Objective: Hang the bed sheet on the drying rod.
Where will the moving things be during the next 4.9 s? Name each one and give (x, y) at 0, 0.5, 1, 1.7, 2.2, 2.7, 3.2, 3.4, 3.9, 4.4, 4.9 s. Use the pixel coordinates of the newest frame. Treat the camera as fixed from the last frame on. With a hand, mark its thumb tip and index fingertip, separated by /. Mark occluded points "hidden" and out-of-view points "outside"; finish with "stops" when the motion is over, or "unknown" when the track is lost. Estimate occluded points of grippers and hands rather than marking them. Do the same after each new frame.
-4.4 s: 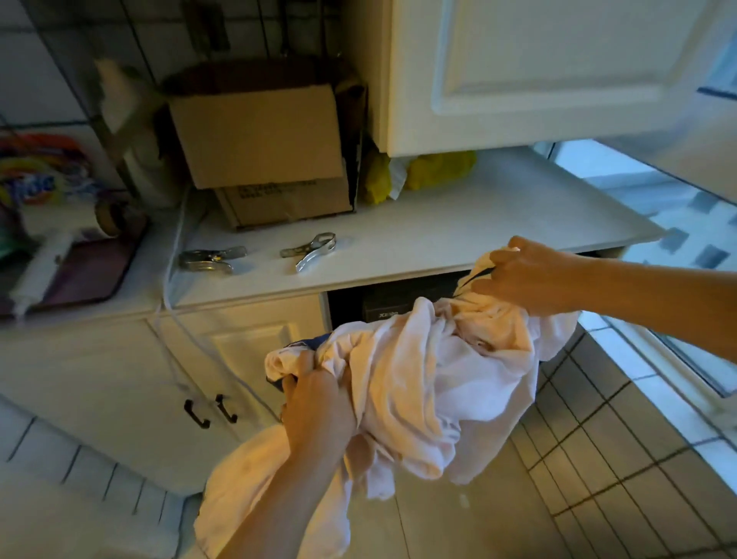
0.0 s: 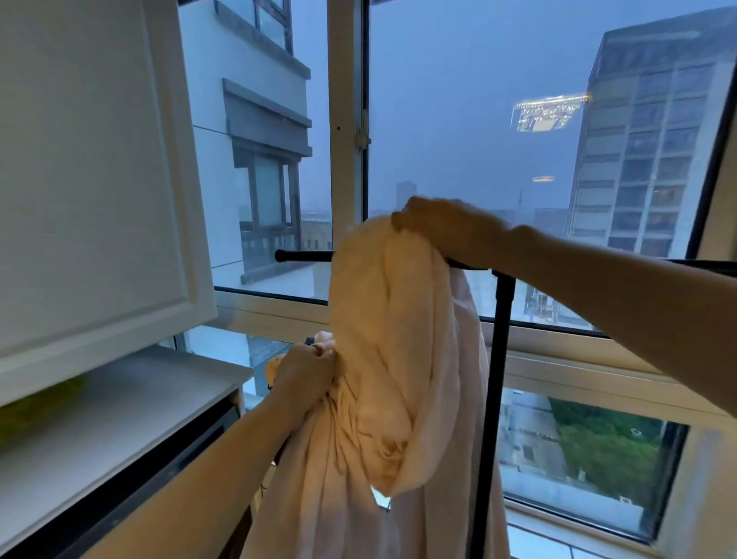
pale pink bed sheet: (391, 398) (408, 407) (419, 402) (395, 432) (352, 438) (350, 426) (381, 400) (379, 407) (360, 386) (365, 388) (369, 398)

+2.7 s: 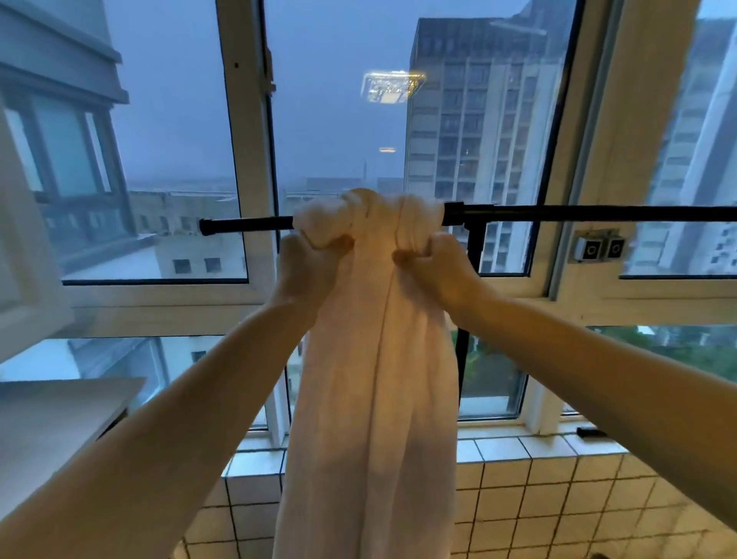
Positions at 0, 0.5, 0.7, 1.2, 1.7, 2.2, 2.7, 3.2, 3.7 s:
pale pink bed sheet: (374, 386) (397, 354) (399, 360) (353, 349) (346, 352) (355, 361) (344, 371) (330, 350) (316, 329)
left hand: (354, 232)/(344, 230) (371, 265)/(340, 218) (380, 309)/(369, 246) (313, 273)/(307, 257) (365, 278)/(360, 281) (355, 284)/(344, 277) (349, 304)/(339, 299) (340, 272)/(327, 269) (310, 248)/(297, 242)
right hand: (396, 246)/(405, 254) (398, 239)/(428, 217) (364, 254)/(426, 209) (357, 263)/(419, 217) (344, 291)/(407, 256) (384, 278)/(412, 252) (358, 275)/(411, 237) (346, 296)/(405, 254) (319, 261)/(349, 227)

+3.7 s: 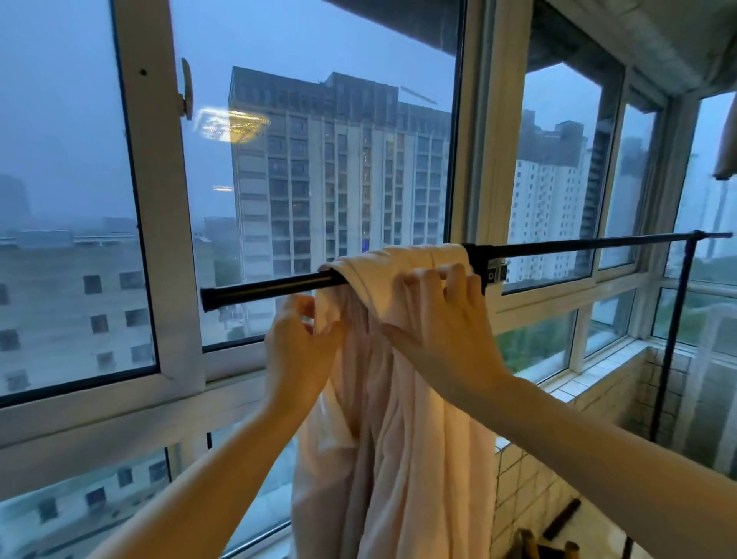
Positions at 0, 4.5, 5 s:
pale pink bed sheet: (394, 415) (418, 342) (393, 353)
left hand: (342, 311)/(327, 306) (356, 208)/(360, 214) unknown
right hand: (379, 326)/(410, 281) (419, 217)/(443, 206) (435, 257)/(450, 295)

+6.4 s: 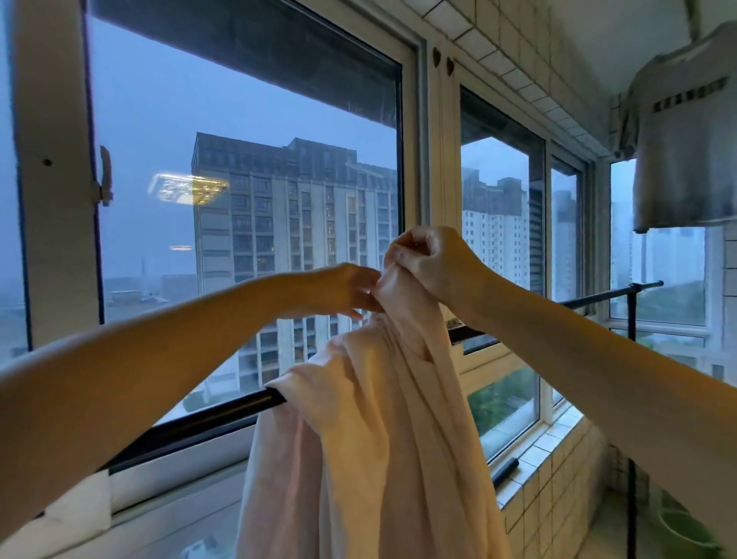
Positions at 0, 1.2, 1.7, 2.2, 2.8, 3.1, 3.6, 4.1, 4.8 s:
pale pink bed sheet: (374, 438) (309, 484) (296, 482) (257, 513) (252, 540) (258, 536) (331, 465) (371, 433) (376, 436)
left hand: (378, 308)/(390, 299) (291, 341)/(313, 332) (283, 321)/(269, 331) (133, 361)/(166, 360) (178, 402)/(179, 401) (220, 360)/(232, 359) (305, 310)/(304, 318) (402, 292)/(399, 298) (432, 327)/(444, 323)
right hand: (391, 245)/(383, 249) (335, 360)/(345, 348) (345, 313)/(344, 314) (306, 360)/(307, 355) (213, 395)/(250, 401) (178, 419)/(231, 437) (354, 302)/(348, 320) (443, 282)/(452, 293) (493, 330)/(492, 332)

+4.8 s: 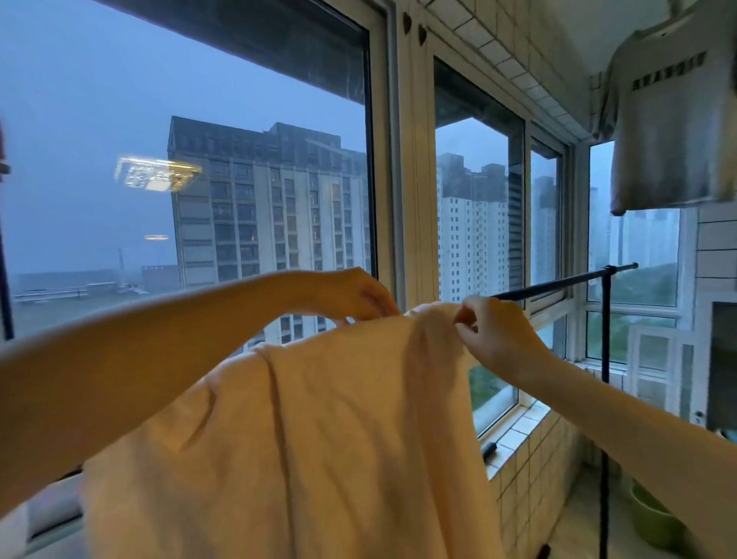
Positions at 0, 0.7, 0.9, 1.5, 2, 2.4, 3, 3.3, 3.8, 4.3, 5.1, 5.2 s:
pale pink bed sheet: (322, 444) outside outside outside (292, 452) (357, 399) (348, 449) (313, 515) (301, 530) (268, 536) (325, 459) (339, 445)
left hand: (387, 319)/(402, 314) (94, 444)/(136, 436) (107, 436)/(129, 450) (211, 292)/(217, 302) (277, 280)/(272, 297) (341, 270)/(330, 271) (313, 335)/(323, 333) (210, 399)/(233, 400) (225, 330)/(226, 344) (271, 303)/(269, 305) (247, 255)/(254, 251) (263, 250)/(270, 245)
right hand: (456, 321)/(456, 323) (3, 512)/(85, 524) (24, 497)/(102, 501) (36, 436)/(102, 491) (354, 324)/(339, 342) (405, 259)/(418, 269) (411, 334)/(413, 328) (249, 411)/(288, 410) (352, 311)/(348, 330) (223, 378)/(289, 380) (359, 259)/(372, 283) (369, 267)/(390, 277)

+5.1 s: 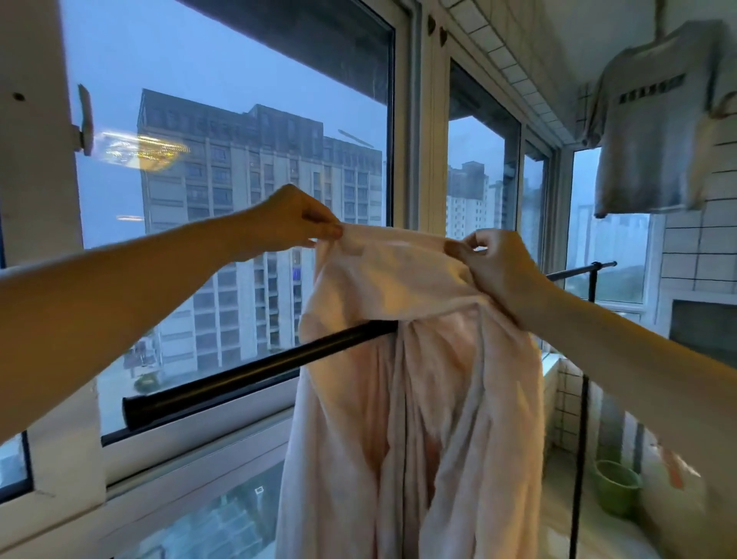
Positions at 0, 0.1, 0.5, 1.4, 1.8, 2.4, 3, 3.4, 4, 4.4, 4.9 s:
pale pink bed sheet: (415, 398) (418, 390) (411, 408) (430, 394) (428, 410) (428, 418) (415, 411) (398, 423) (428, 427) (401, 413) (372, 473)
left hand: (341, 232)/(343, 230) (349, 229)/(350, 225) (382, 295)/(402, 276) (400, 277)/(401, 278) (352, 337)/(358, 338) (380, 318)/(380, 327) (380, 298)/(377, 305) (375, 302)/(371, 310) (399, 315)/(393, 311) (324, 283)/(320, 285) (260, 381)/(255, 376)
right hand: (444, 239)/(454, 258) (446, 246)/(460, 256) (480, 288)/(479, 286) (461, 265)/(467, 268) (410, 308)/(418, 309) (418, 309)/(418, 313) (404, 310)/(401, 323) (366, 350)/(377, 340) (407, 257)/(397, 270) (394, 239)/(395, 245) (310, 381)/(323, 373)

